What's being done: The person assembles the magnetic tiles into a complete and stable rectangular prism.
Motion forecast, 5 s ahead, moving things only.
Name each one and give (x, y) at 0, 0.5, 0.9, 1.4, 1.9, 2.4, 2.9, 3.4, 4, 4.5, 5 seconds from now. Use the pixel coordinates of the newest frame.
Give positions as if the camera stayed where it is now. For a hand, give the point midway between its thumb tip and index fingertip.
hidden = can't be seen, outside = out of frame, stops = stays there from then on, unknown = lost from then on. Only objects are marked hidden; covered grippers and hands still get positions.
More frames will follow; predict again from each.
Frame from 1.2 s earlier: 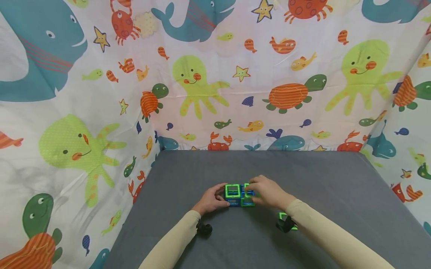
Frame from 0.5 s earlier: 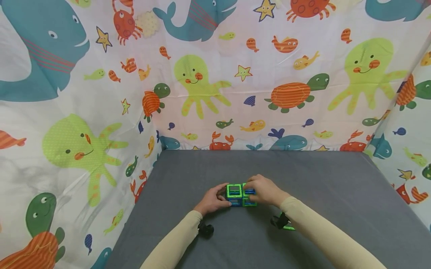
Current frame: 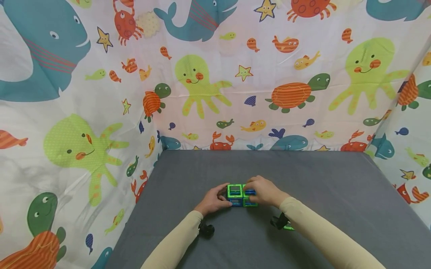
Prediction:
green square magnetic tile: (289, 222) (289, 222) (289, 222) (289, 222) (289, 222) (289, 222) (290, 220) (290, 221) (284, 218) (277, 207) (267, 198)
right hand: (248, 193) (247, 194) (248, 194) (250, 191) (275, 192) (280, 214) (282, 222) (283, 224) (279, 215) (273, 205) (265, 194)

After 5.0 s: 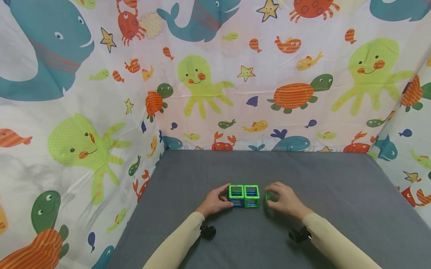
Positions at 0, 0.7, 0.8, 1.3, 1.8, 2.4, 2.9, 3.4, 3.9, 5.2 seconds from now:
green square magnetic tile: (268, 199) (261, 196) stops
right hand: (267, 195) (261, 194) (261, 194) (260, 191) (261, 186) (261, 188) (260, 188) stops

